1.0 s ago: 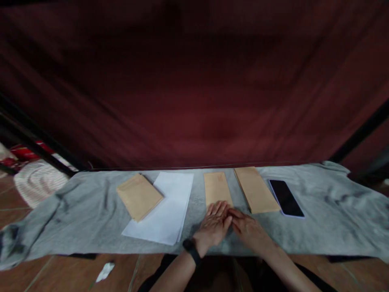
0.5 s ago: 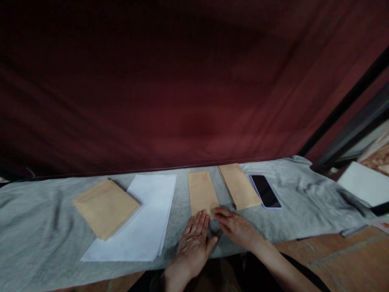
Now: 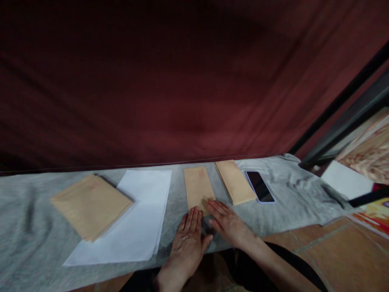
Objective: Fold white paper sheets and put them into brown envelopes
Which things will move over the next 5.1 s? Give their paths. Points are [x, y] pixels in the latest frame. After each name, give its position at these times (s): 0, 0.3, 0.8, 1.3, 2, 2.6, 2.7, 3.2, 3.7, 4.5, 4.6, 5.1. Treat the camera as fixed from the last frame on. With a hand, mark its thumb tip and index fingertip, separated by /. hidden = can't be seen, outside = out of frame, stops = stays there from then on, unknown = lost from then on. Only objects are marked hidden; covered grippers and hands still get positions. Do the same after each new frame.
brown envelope: [199, 190] [200, 190] [198, 189] [202, 181] [236, 180] stops
white paper sheet: [134, 216] [134, 216] [134, 216] [134, 216] [134, 216] [134, 216] [134, 216] [134, 216] [135, 217] [136, 213] [137, 213] [175, 219]
left hand: [209, 237]/[203, 214] [200, 232]/[195, 213] [195, 209]/[182, 193] [207, 198]/[202, 189] [212, 207]/[209, 205] [211, 213]/[209, 209] [210, 214]/[209, 210] [200, 212]/[202, 207] [162, 209]/[151, 203] [150, 207]/[149, 210] [148, 205]/[149, 212] [197, 210]/[200, 217]
right hand: [211, 222]/[205, 205] [210, 229]/[207, 209] [205, 218]/[206, 204] [218, 203]/[213, 194] [237, 195]/[238, 200] [238, 194]/[236, 201] [238, 194]/[236, 200] [241, 198]/[240, 203] unknown

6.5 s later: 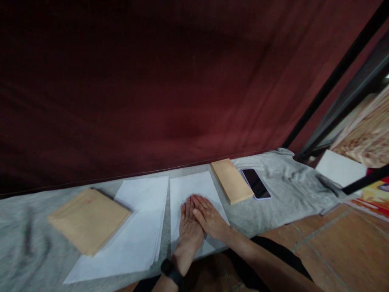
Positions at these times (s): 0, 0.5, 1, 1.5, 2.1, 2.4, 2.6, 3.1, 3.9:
left hand: [198, 218]/[201, 200] [190, 217]/[185, 202] [184, 224]/[180, 205] [196, 237]/[203, 217] [208, 249]/[209, 224] [206, 243]/[213, 223] [205, 237]/[214, 220] [200, 239]/[205, 221] [192, 206]/[189, 191]
right hand: [195, 212]/[190, 199] [201, 216]/[202, 199] [210, 216]/[211, 198] [202, 237]/[201, 214] [214, 215]/[210, 201] [207, 207]/[203, 195] [204, 203]/[201, 192] [196, 227]/[194, 208] [203, 194]/[203, 183]

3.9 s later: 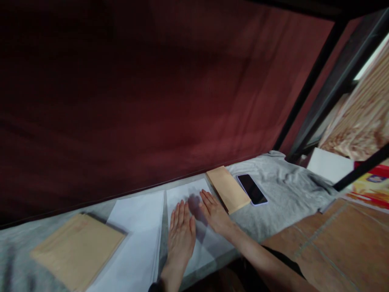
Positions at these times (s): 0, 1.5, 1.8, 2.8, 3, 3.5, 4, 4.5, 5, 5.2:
white paper sheet: [194, 221] [192, 221] [193, 222] [194, 220] [193, 220] [194, 221] [192, 228] [191, 223] [190, 213] [191, 213]
left hand: [190, 221]/[186, 205] [181, 210]/[174, 201] [181, 210]/[174, 200] [199, 246]/[197, 222] [196, 271]/[202, 235] [182, 265]/[194, 239] unknown
right hand: [200, 207]/[199, 195] [184, 196]/[185, 186] [190, 192]/[192, 182] [217, 266]/[204, 228] [220, 265]/[206, 232] [222, 258]/[207, 235] [221, 232]/[226, 240] [215, 218]/[213, 219] [212, 207]/[215, 214] [212, 206]/[216, 214]

